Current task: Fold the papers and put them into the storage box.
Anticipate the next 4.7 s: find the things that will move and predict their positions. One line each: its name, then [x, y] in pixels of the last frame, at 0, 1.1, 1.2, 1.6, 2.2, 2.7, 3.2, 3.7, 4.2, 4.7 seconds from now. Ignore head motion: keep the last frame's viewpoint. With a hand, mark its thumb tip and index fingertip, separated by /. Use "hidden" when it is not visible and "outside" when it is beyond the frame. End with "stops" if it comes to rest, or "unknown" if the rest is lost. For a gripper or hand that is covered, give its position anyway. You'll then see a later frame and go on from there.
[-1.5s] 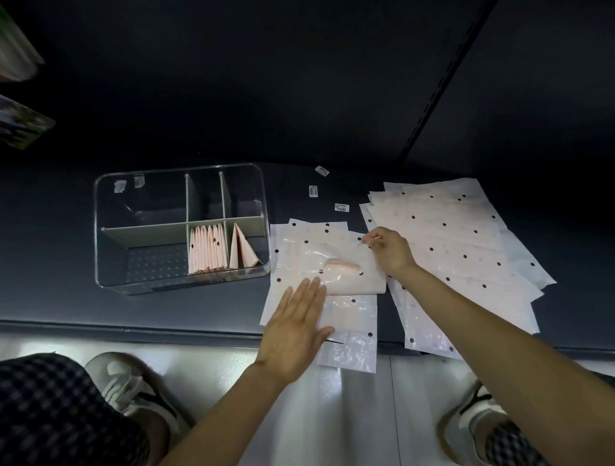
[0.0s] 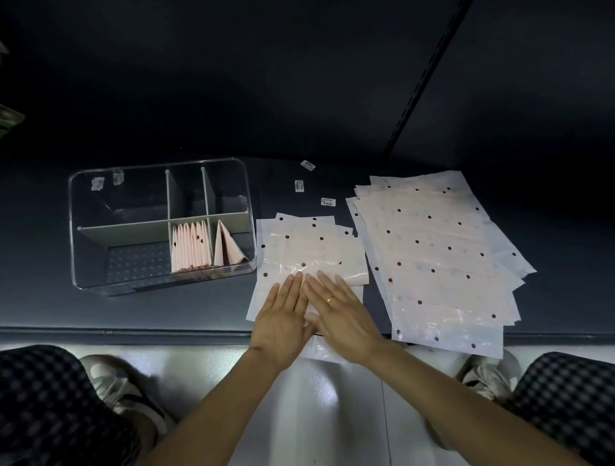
pink polka-dot bag: [325, 262] [324, 263] [324, 263] [322, 284] [328, 283] [330, 284] [321, 285] [318, 283] [328, 283] [323, 306]
left hand: [319, 316]/[306, 277] [302, 287]/[302, 275] [302, 286]/[301, 273] [297, 295]/[298, 293] [304, 287]/[295, 261] [330, 315]/[318, 270] [323, 313]/[314, 271] [313, 314]/[296, 268] [315, 330]/[316, 291] [296, 346]/[312, 322]
right hand: [305, 310]/[305, 279] [360, 298]/[355, 297] [356, 292]/[353, 292] [348, 309]/[344, 296] [360, 279]/[377, 291] [365, 272]/[372, 290] [313, 310]/[328, 270] [345, 275]/[347, 262] [343, 292]/[357, 293] [354, 304]/[348, 295]

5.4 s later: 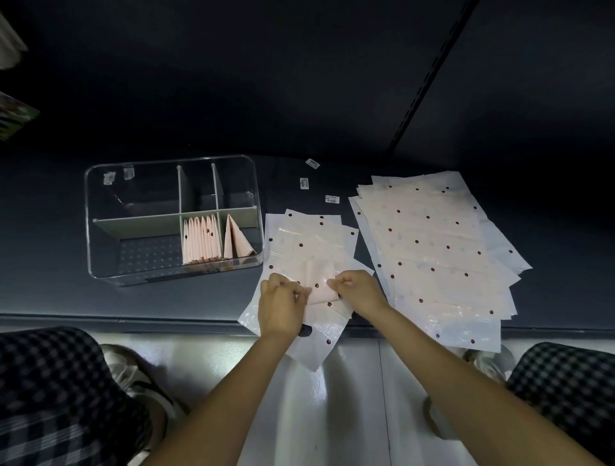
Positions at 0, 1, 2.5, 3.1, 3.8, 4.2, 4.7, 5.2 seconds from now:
pink polka-dot bag: [320, 282] [319, 266] [234, 230] [236, 239] [246, 235] stops
pink polka-dot bag: [321, 319] [321, 319] [321, 319] [300, 307] [335, 274] [331, 274] stops
left hand: [307, 283]/[305, 293] [302, 263]/[298, 277] [224, 241]/[234, 230] [239, 259]/[234, 239] [309, 271]/[309, 252] [327, 326]/[317, 281] [323, 324]/[317, 282] [314, 319]/[312, 284]
right hand: [329, 280]/[341, 294] [350, 252]/[353, 248] [238, 246]/[238, 248] [340, 355]/[310, 328] [354, 266]/[352, 270] [353, 268]/[353, 274] [319, 318]/[324, 285] [345, 318]/[346, 306]

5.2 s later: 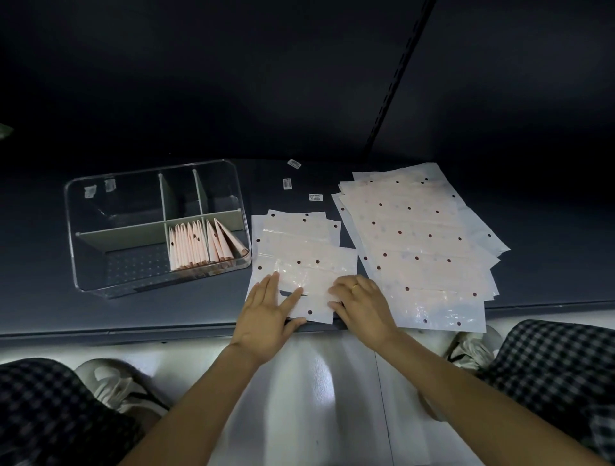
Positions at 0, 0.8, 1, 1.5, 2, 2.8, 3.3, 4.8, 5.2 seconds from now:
pink polka-dot bag: [315, 271] [302, 284] [301, 279] [304, 279] [305, 278] [303, 281] [309, 298] [301, 279] [301, 279]
left hand: [305, 314]/[300, 281] [273, 295]/[277, 289] [270, 285]/[262, 299] [307, 310]/[288, 269] [300, 312]/[285, 271] [295, 305]/[289, 273] [296, 330]/[304, 306] [313, 312]/[302, 273] [311, 308]/[303, 271]
right hand: [335, 311]/[335, 299] [330, 295]/[331, 283] [335, 273]/[349, 279] [333, 270]/[342, 276] [281, 296]/[281, 266] [323, 276]/[326, 270] [313, 310]/[319, 315] [312, 280]/[313, 282] [311, 289]/[321, 275]

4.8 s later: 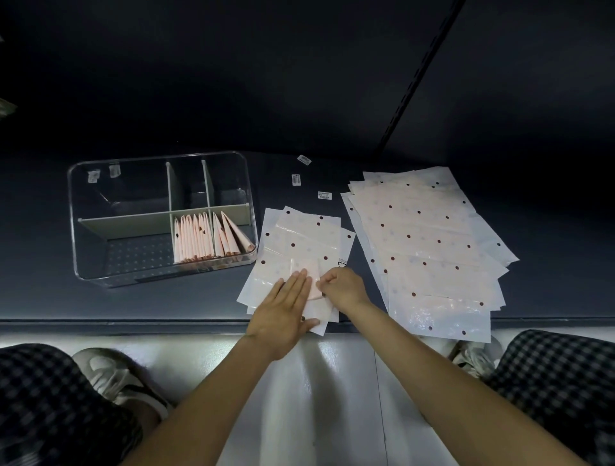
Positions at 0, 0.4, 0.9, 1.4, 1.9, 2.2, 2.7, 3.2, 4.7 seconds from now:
pink polka-dot bag: [307, 279] [307, 278] [323, 282] [322, 263] [300, 250] [280, 232] [251, 216] [221, 225] [242, 229]
pink polka-dot bag: [309, 252] [309, 252] [309, 252] [309, 252] [309, 252] [309, 252] [309, 252] [309, 252] [323, 264]
left hand: [318, 313]/[308, 273] [316, 309]/[309, 271] [320, 255]/[309, 275] [316, 247]/[323, 254] [287, 245]/[291, 253] [296, 251]/[291, 252] [247, 247]/[249, 242] [224, 246]/[229, 242] [269, 244]/[270, 227]
right hand: [318, 280]/[319, 282] [316, 289]/[327, 276] [319, 252]/[314, 251] [327, 223]/[322, 227] [332, 214]/[333, 209] [290, 231]/[281, 258] [269, 207]/[270, 214] [244, 219]/[244, 227] [365, 253]/[368, 256]

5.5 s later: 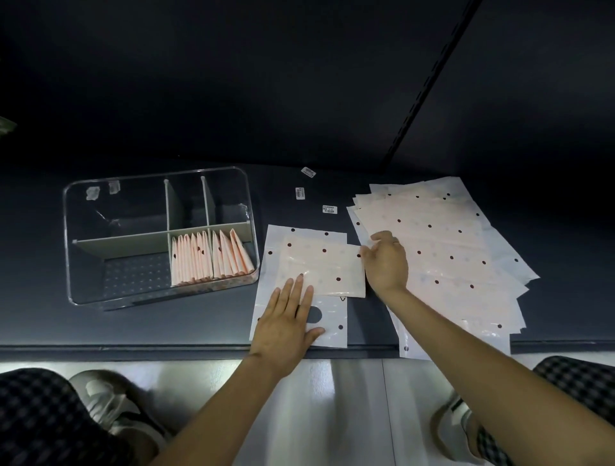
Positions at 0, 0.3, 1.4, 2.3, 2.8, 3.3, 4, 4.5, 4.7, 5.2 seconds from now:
pink polka-dot bag: [324, 269] [323, 270] [320, 269] [320, 306] [322, 302] [321, 301] [320, 302] [324, 304] [323, 308] [323, 323]
left hand: [324, 322]/[310, 279] [316, 320]/[309, 281] [305, 308]/[301, 279] [283, 311]/[286, 309] [289, 313]/[281, 287] [321, 335]/[307, 291] [319, 334]/[306, 290] [317, 326]/[312, 287] [325, 341]/[325, 307] [300, 356]/[313, 340]
right hand: [368, 247]/[372, 242] [307, 320]/[310, 284] [332, 294]/[335, 293] [339, 334]/[343, 320] [355, 299]/[361, 289] [357, 298]/[367, 276] [348, 294]/[348, 278] [349, 291]/[353, 289] [351, 309]/[357, 314] [360, 328]/[351, 321]

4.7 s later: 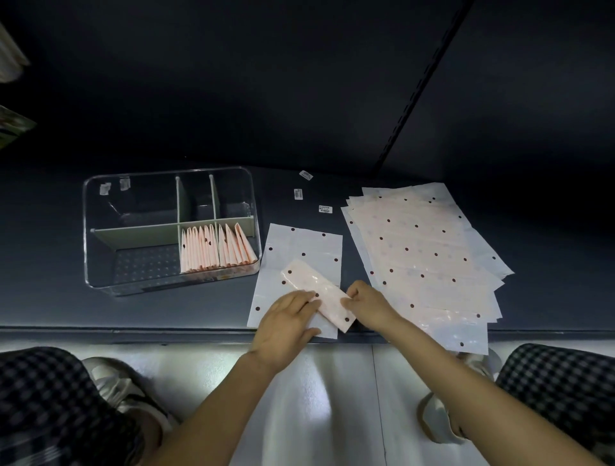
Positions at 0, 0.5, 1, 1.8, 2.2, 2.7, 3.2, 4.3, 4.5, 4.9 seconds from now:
pink polka-dot bag: [319, 295] [319, 309] [316, 294] [314, 294] [315, 288] [333, 287] [316, 253] [251, 235] [246, 239] [248, 242]
left hand: [321, 326]/[321, 295] [298, 341]/[309, 325] [301, 304]/[298, 304] [318, 324]/[314, 285] [311, 300]/[318, 276] [324, 268]/[326, 284] [302, 262]/[304, 275] [232, 254]/[232, 252] [232, 257]/[233, 255] [242, 267]/[244, 267]
right hand: [345, 298]/[350, 301] [353, 314]/[345, 308] [321, 303]/[327, 305] [318, 301]/[324, 300] [322, 288]/[329, 277] [320, 258]/[323, 263] [336, 216]/[328, 220] [259, 228]/[261, 232] [258, 233]/[258, 239] [252, 243]/[251, 246]

